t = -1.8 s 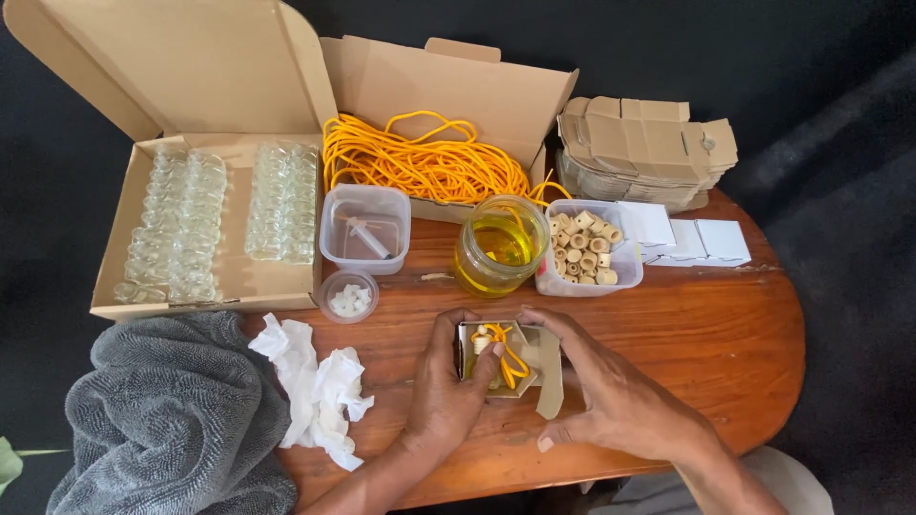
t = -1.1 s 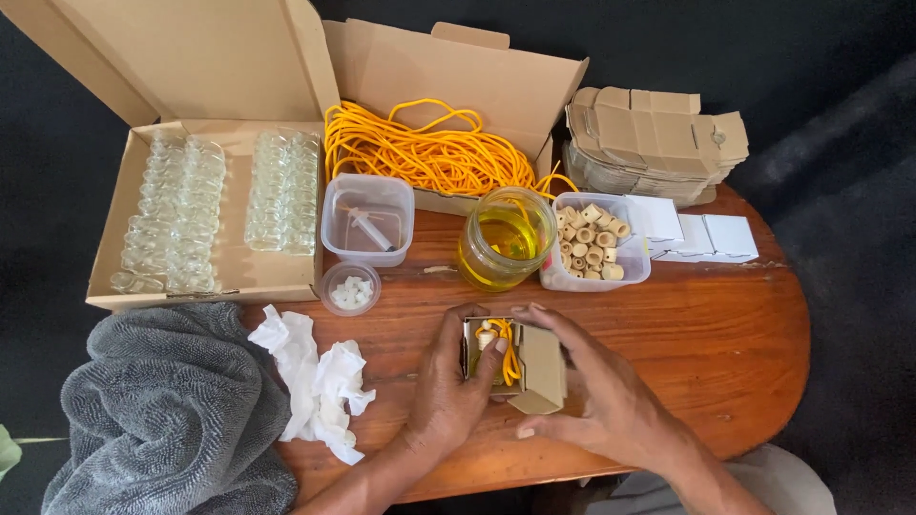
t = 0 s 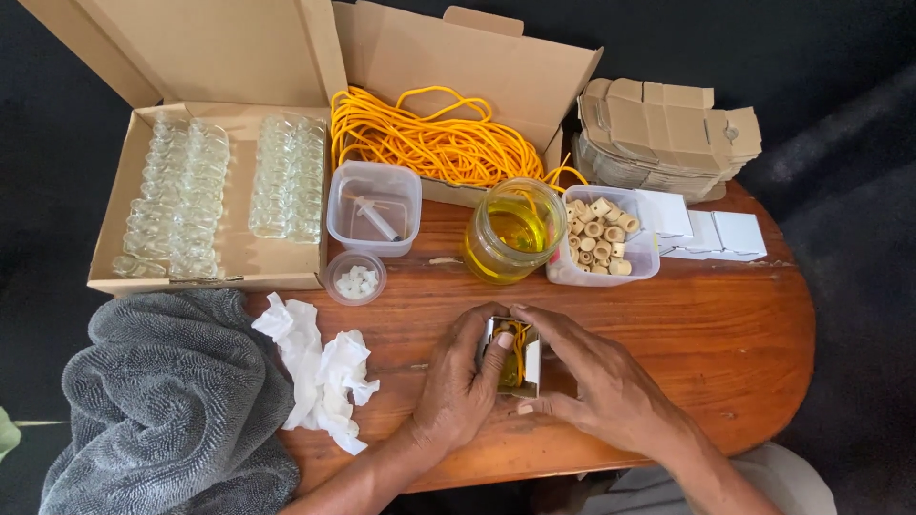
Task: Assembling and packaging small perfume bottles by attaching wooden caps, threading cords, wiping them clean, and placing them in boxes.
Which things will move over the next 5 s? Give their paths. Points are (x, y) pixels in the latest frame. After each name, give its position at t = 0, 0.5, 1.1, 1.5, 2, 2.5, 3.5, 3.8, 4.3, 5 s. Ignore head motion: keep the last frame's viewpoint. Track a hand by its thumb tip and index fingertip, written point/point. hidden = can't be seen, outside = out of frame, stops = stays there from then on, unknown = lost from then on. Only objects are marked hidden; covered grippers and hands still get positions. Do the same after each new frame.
small white cardboard box: (512, 358) (514, 355) (520, 356) (510, 355) (511, 355) (509, 356) (524, 345) (536, 353) (614, 334) (779, 239)
left hand: (502, 332)/(509, 311) (495, 346)/(501, 291) (538, 398)/(513, 293) (535, 385)/(521, 301) (493, 336)/(512, 294) (487, 331)/(519, 306) (518, 350)/(517, 305) (519, 349)/(515, 308) (598, 350)/(592, 299) (823, 222)/(808, 207)
right hand: (519, 406)/(518, 309) (511, 397)/(514, 304) (513, 400)/(523, 312) (507, 393)/(508, 327) (492, 408)/(506, 329) (491, 407)/(505, 334) (517, 378)/(535, 293) (534, 399)/(528, 305) (651, 344)/(628, 300) (808, 250)/(801, 207)

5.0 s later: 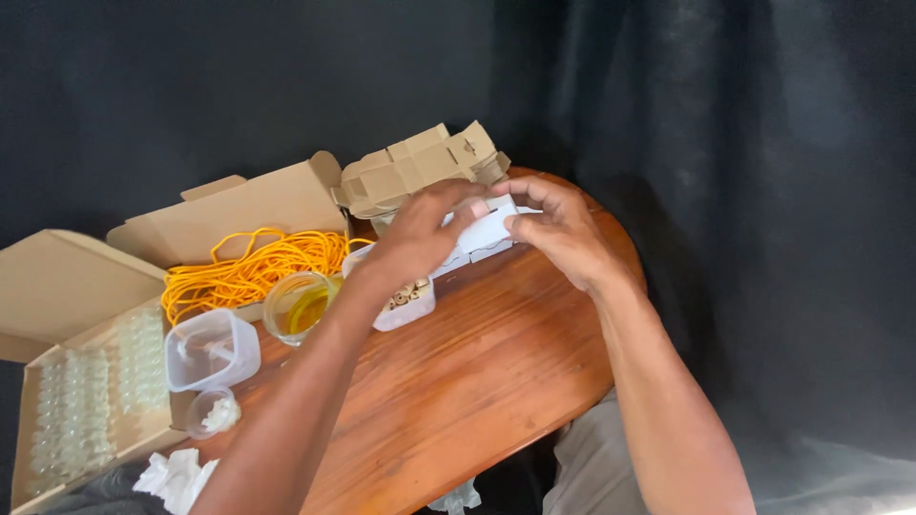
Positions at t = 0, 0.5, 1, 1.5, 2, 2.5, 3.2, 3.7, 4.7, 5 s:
small white cardboard box: (485, 225) (502, 208) (502, 205) (507, 197) (497, 213) (490, 226) stops
small plastic syringe: (218, 351) (218, 351) (218, 351) (218, 351) (218, 351) (218, 351) (218, 351) (218, 351) (206, 389) (201, 405)
left hand: (481, 206)/(493, 192) (501, 210)/(509, 185) (502, 192)/(506, 162) (485, 182)/(487, 163) (472, 209)/(492, 193) (479, 232)/(477, 225) (460, 274)/(486, 247) (370, 413)/(389, 394) (288, 451)/(295, 454) (202, 447)/(175, 392)
right hand: (509, 222)/(489, 194) (512, 195)/(508, 170) (497, 223)/(505, 157) (503, 223)/(507, 174) (513, 234)/(497, 189) (504, 238)/(482, 199) (509, 235)/(485, 190) (454, 304)/(408, 285) (213, 338)/(219, 339) (230, 405)/(252, 404)

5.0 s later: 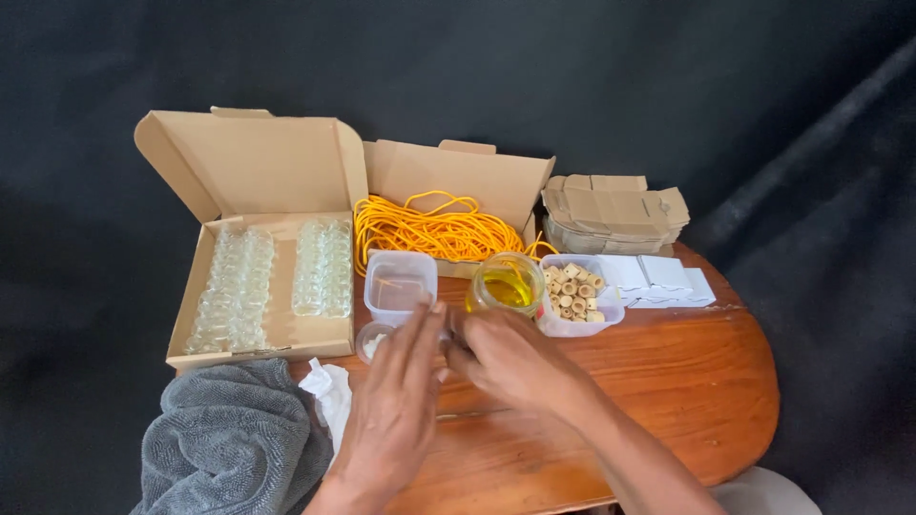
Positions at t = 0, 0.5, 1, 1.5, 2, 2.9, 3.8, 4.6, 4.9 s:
small plastic syringe: (447, 333) (458, 377) (411, 344) (436, 385) (467, 387) (464, 403) (463, 391) (458, 386) (404, 292)
crumpled white tissue: (371, 419) (371, 419) (372, 465) (455, 410) (494, 410) (494, 410) (478, 417) (463, 404) (454, 395)
left hand: (430, 372)/(439, 313) (428, 394)/(459, 358) (371, 372)/(406, 339) (422, 403)/(430, 397) (450, 404)/(461, 394) (445, 402)/(441, 419) (458, 407)/(464, 400) (436, 391)/(442, 407) (383, 309)/(391, 295)
right hand: (450, 343)/(467, 351) (464, 371)/(456, 382) (392, 432)/(389, 424) (471, 389)/(465, 360) (478, 386)/(463, 383) (502, 372)/(480, 368) (486, 375)/(470, 388) (478, 390)/(463, 376) (477, 392)/(461, 385)

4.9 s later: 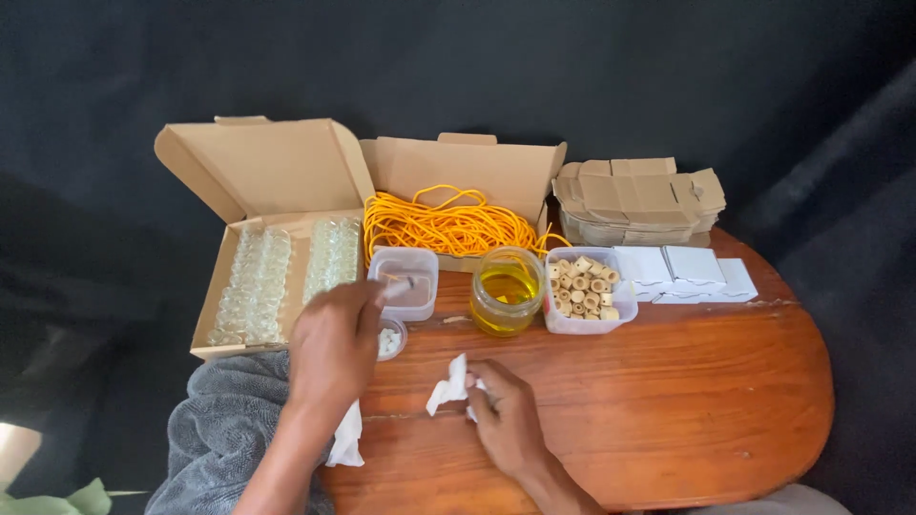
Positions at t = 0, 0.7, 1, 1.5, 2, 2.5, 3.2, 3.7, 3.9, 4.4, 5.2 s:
crumpled white tissue: (454, 388) (454, 428) (456, 432) (454, 432) (469, 380) (482, 383) (520, 401) (530, 404) (519, 404) (515, 404) (530, 417)
small empty glass bottle: hidden hidden hidden (326, 289) (433, 381) (473, 387) (506, 398) (513, 407) (506, 400) (503, 401) (516, 412)
left hand: (375, 303)/(385, 289) (323, 289)/(326, 281) (333, 304)/(331, 288) (343, 305)/(327, 311) (417, 383)/(412, 378) (477, 392)/(475, 359) (513, 405)/(517, 394) (528, 413)/(527, 390) (522, 406)/(522, 396) (518, 408)/(517, 398) (523, 428)/(521, 400)
right hand: (477, 385)/(460, 378) (438, 401)/(444, 417) (436, 405)/(443, 421) (436, 405)/(442, 417) (447, 408)/(457, 353) (481, 407)/(478, 351) (515, 401)/(513, 366) (531, 386)/(522, 368) (521, 393)/(522, 386) (519, 398)/(509, 372) (533, 391)/(525, 385)

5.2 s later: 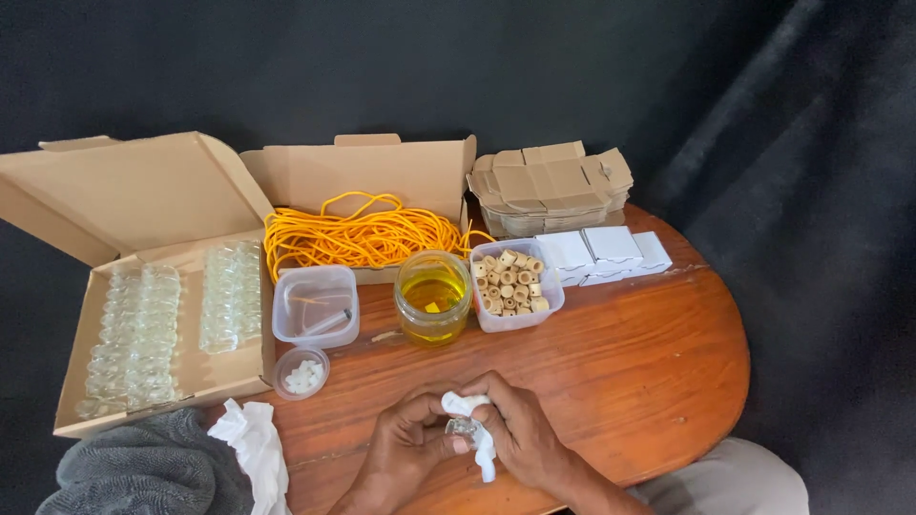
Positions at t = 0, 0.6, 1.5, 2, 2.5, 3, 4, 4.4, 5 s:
crumpled white tissue: (475, 429) (454, 393) (423, 385) (444, 418) (430, 421) (447, 419) (443, 415) (449, 421) (436, 418)
small empty glass bottle: (461, 426) (442, 405) (450, 423) (471, 393) (448, 419) (472, 411) (461, 403) stops
left hand: (470, 442)/(464, 412) (457, 419)/(445, 396) (438, 397)/(416, 399) (440, 417)/(440, 391) (428, 402)/(438, 411) (444, 429)/(456, 380) (450, 411)/(443, 384) (447, 407)/(446, 389) (439, 398)/(439, 395)
right hand: (474, 402)/(467, 395) (469, 395)/(454, 366) (442, 437)/(452, 413) (464, 405)/(461, 384) (452, 425)/(446, 409) (454, 423)/(465, 424) (461, 405)/(451, 385) (471, 401)/(449, 385) (464, 413)/(447, 381)

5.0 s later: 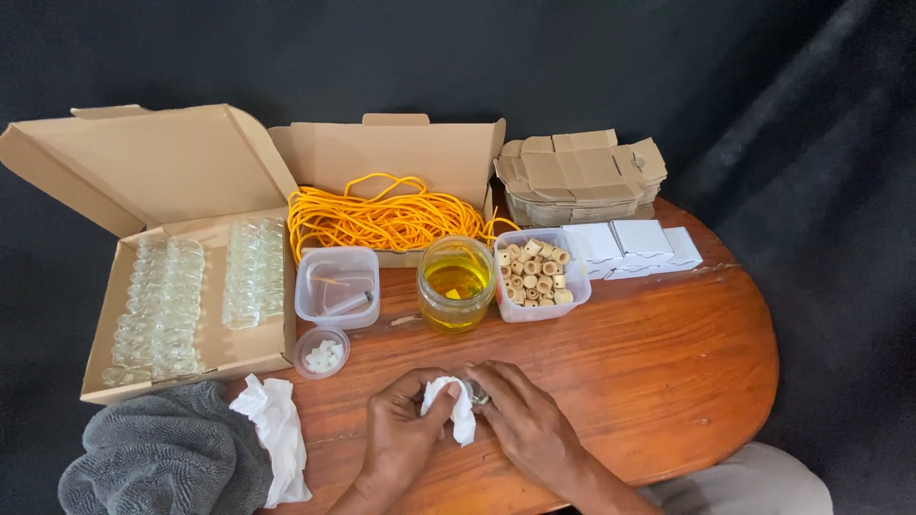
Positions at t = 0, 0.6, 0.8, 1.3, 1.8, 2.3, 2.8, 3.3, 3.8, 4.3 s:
right hand: (481, 402)/(467, 369) (481, 398)/(471, 378) (471, 421)/(463, 373) (479, 395)/(485, 404) (485, 406)/(474, 378) (479, 397)/(466, 379) (475, 411)/(469, 377) (468, 408)/(467, 368) (477, 399)/(484, 391) (481, 401)/(475, 397)

